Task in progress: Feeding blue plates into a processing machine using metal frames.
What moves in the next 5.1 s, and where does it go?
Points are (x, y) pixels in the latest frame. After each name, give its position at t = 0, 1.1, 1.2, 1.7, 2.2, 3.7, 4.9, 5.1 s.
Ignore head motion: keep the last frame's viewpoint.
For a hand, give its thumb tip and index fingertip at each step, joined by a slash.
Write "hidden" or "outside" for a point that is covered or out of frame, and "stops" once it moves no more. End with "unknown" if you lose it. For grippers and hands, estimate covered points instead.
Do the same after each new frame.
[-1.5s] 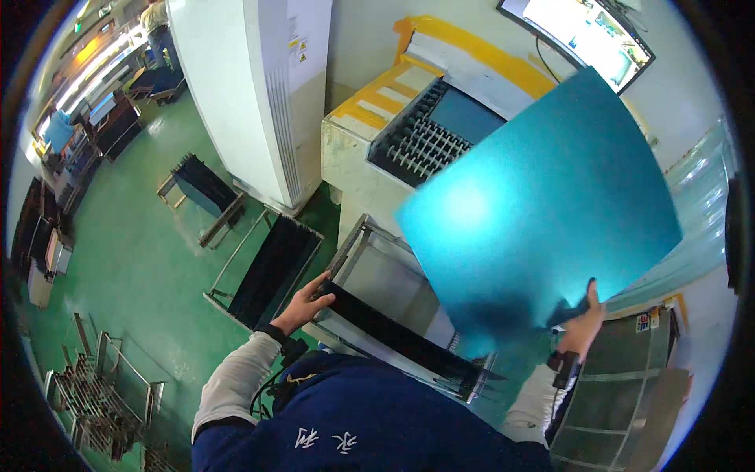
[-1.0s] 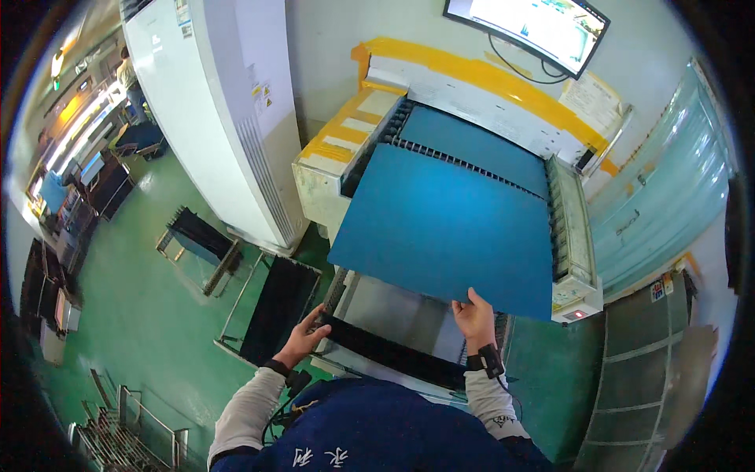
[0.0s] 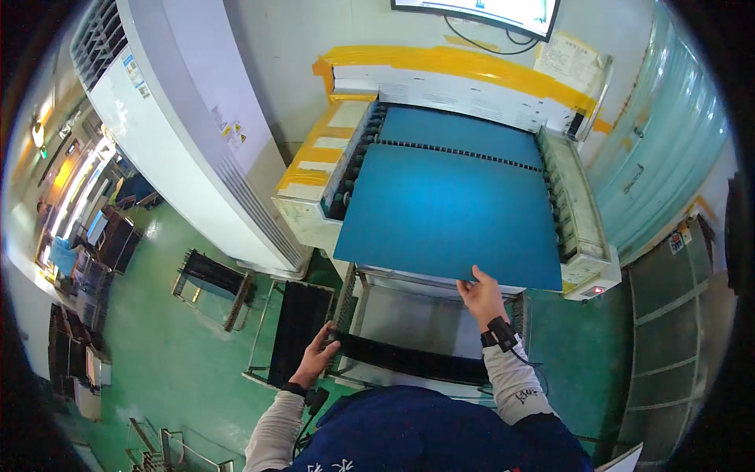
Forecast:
blue plate: (452, 212) (457, 204) (458, 203) (414, 219) stops
left hand: (339, 346)/(330, 323) (337, 347)/(328, 325) (338, 347)/(329, 325) (338, 347)/(329, 326) (341, 347)/(329, 326) (345, 349)/(336, 331) (346, 347)/(343, 339) (345, 348)/(344, 340)
right hand: (476, 266)/(473, 269) (475, 253)/(472, 254) (476, 251)/(471, 252) (428, 356)/(427, 343) (437, 356)/(442, 351) (438, 355)/(439, 348) (438, 352)/(444, 342) (436, 352)/(443, 337)

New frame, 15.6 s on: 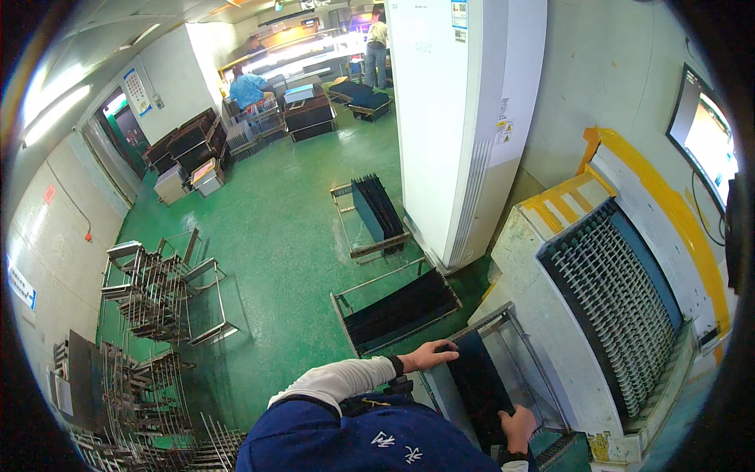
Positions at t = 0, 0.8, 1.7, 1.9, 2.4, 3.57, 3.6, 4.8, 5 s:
blue plate: (485, 385) (487, 387) (519, 401) (562, 396) (644, 347) (647, 302) (647, 301) stops
blue plate: hidden hidden (473, 420) (473, 420) (473, 420) (473, 420) (473, 420) (471, 402) (471, 398)
left hand: (456, 356)/(456, 349) (457, 355)/(459, 351) (440, 355)/(443, 350) (442, 353)/(445, 351) (442, 352)/(445, 349) (449, 347)/(452, 344) stops
right hand: (500, 414)/(512, 410) (501, 417)/(513, 413) (525, 421)/(533, 414) (567, 428)/(578, 421) (634, 416)/(640, 411) (627, 335)/(623, 335) (626, 335)/(622, 335) (481, 428)/(483, 425) (485, 425)/(487, 425)

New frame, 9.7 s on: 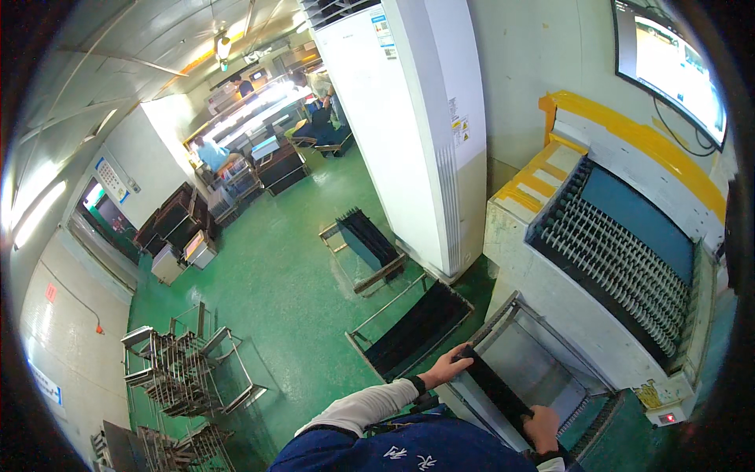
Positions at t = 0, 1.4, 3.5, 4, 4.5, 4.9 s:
blue plate: (499, 392) (501, 390) (595, 339) (634, 282) (629, 273) (629, 264)
left hand: (471, 361)/(469, 345) (473, 359)/(471, 342) (460, 362)/(465, 352) stops
right hand: (523, 419)/(530, 416) (526, 416)/(531, 413) (626, 396)/(636, 381) (657, 353)/(660, 342) (635, 318)/(636, 321) (632, 306)/(631, 308)

